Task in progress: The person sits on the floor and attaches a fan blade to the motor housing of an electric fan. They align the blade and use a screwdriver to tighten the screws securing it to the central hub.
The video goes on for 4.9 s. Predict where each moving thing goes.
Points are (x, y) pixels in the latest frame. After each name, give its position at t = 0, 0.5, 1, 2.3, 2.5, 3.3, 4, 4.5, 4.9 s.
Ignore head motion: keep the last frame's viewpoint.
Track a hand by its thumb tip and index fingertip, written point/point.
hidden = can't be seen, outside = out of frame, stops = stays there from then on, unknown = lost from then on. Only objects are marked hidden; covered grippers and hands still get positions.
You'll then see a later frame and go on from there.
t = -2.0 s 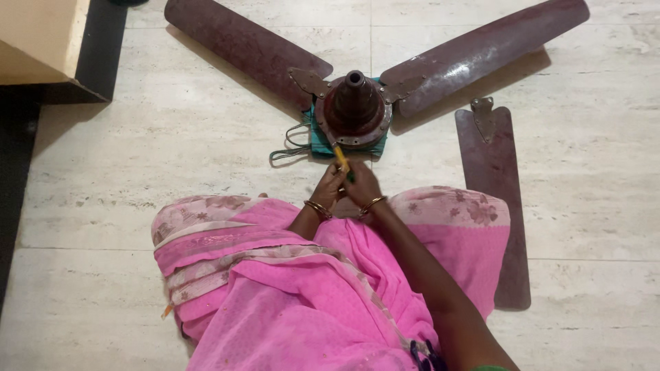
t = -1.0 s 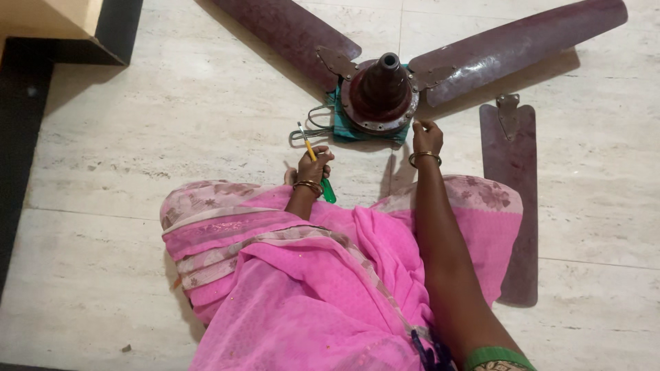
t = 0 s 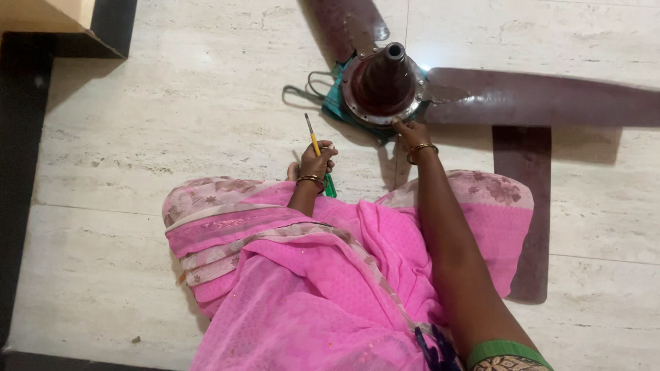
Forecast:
green-handled screwdriver: (319, 156) (320, 158) (331, 140) (344, 122) (339, 120) (344, 157) (316, 144) stops
ceiling fan motor with two blades: (383, 88) (384, 88) (385, 79) (384, 67) (387, 62) stops
maroon fan blade: (529, 189) (529, 189) (529, 189) (529, 189) (529, 189) (529, 189) (521, 176) stops
teal cloth bag: (348, 111) (345, 103) (353, 76) stops
left hand: (333, 148)/(330, 145) (331, 151)/(328, 145) (346, 131)/(341, 126) (358, 102)/(339, 94) (355, 107)/(343, 98) (340, 135)/(368, 130) (307, 121)/(323, 126) stops
right hand: (394, 120)/(398, 130) (385, 123)/(386, 136) (410, 126)/(413, 128) (467, 128)/(468, 125) (469, 129)/(465, 122) (362, 158)/(360, 147) (501, 229)/(542, 223) (502, 205)/(543, 197) (514, 207)/(548, 193)

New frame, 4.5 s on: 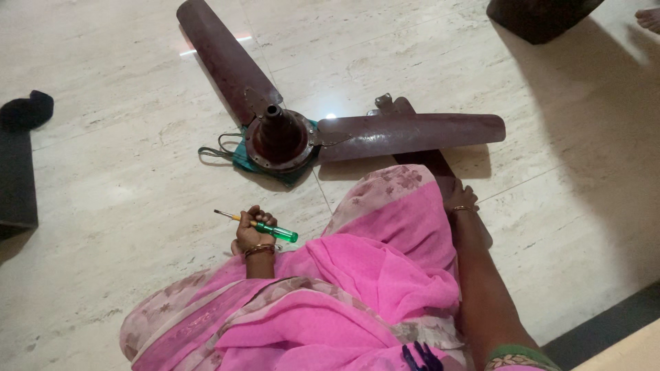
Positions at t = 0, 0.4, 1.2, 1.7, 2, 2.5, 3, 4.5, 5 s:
green-handled screwdriver: (257, 226) (257, 226) (255, 223) (255, 222) (236, 216) (205, 225) (216, 223) (164, 243) (185, 241)
ceiling fan motor with two blades: (280, 138) (280, 138) (280, 138) (280, 138) (280, 138) (280, 138) (280, 138) (296, 154) (295, 152)
maroon fan blade: (435, 168) (434, 168) (511, 185) (607, 135) (544, 55) (246, 63) (172, 138) (203, 179) (223, 192)
teal cloth bag: (252, 162) (252, 162) (252, 162) (252, 162) (252, 162) (252, 162) (252, 162) (262, 172) (260, 167)
left hand: (241, 210)/(256, 208) (241, 211)/(256, 210) (241, 208)/(254, 207) (243, 201)/(257, 204) (240, 196)/(249, 198) (215, 203)/(217, 197) (226, 200)/(221, 197) (178, 232)/(178, 235) (199, 236)/(199, 239)
right hand: (434, 197)/(458, 176) (443, 195)/(460, 171) (508, 207)/(534, 218) (596, 201)/(629, 213) (549, 111)/(581, 106) (316, 126)/(330, 120) (270, 196)/(280, 191) (307, 184)/(297, 173) (303, 179)/(294, 173)

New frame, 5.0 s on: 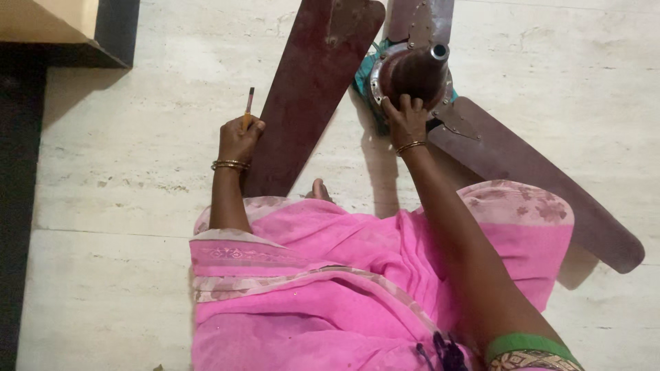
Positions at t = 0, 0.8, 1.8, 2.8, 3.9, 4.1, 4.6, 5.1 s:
green-handled screwdriver: (245, 123) (230, 114) (255, 146) (317, 155) (339, 172) (335, 167) (364, 160) (393, 162)
maroon fan blade: (306, 88) (333, 86) (293, 133) (283, 145) stops
teal cloth bag: (369, 82) (358, 66) stops
left hand: (262, 124)/(260, 127) (240, 101)/(248, 107) (246, 118)/(264, 129) (304, 132)/(328, 146) (327, 148)/(349, 162) (323, 147)/(346, 152) (358, 166)/(351, 148) (347, 152)/(337, 145)
right hand: (391, 111)/(385, 100) (359, 102)/(358, 92) (312, 131)/(317, 127) (364, 151)/(357, 154) (370, 158)/(362, 160) (361, 171)/(365, 162) (377, 168)/(379, 162) (404, 167)/(406, 161)

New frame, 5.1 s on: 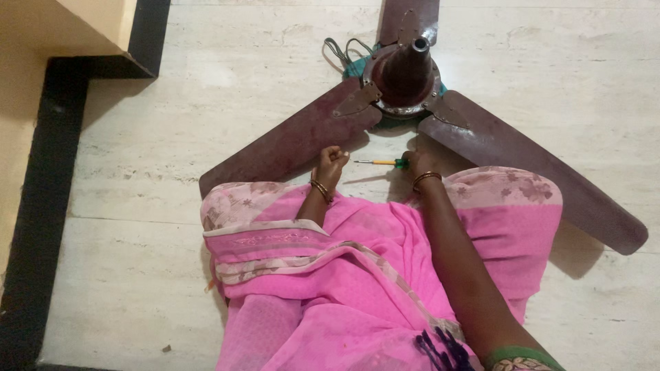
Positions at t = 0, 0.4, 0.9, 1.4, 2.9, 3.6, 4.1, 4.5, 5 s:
maroon fan blade: (290, 142) (290, 142) (290, 142) (289, 140) (245, 129) (248, 130) stops
left hand: (348, 154)/(339, 148) (351, 156)/(341, 150) (340, 148)/(333, 144) (330, 144)/(334, 145) (306, 130)/(304, 132) (310, 130)/(307, 130) stops
right hand: (403, 168)/(405, 162) (404, 160)/(402, 160) (402, 162)/(402, 155) (396, 160)/(398, 152) (401, 160)/(402, 153) (397, 162)/(397, 156) (399, 161)/(400, 150) stops

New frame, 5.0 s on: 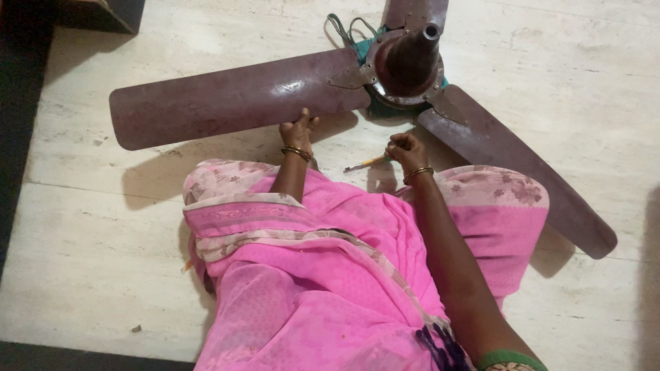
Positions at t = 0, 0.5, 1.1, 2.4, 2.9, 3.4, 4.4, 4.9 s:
right hand: (391, 146)/(393, 139) (391, 147)/(395, 137) (399, 103)/(399, 96) (388, 87)/(387, 82) (389, 80)/(385, 75) (388, 79)/(384, 75) (383, 85)/(387, 80) (383, 80)/(391, 78)

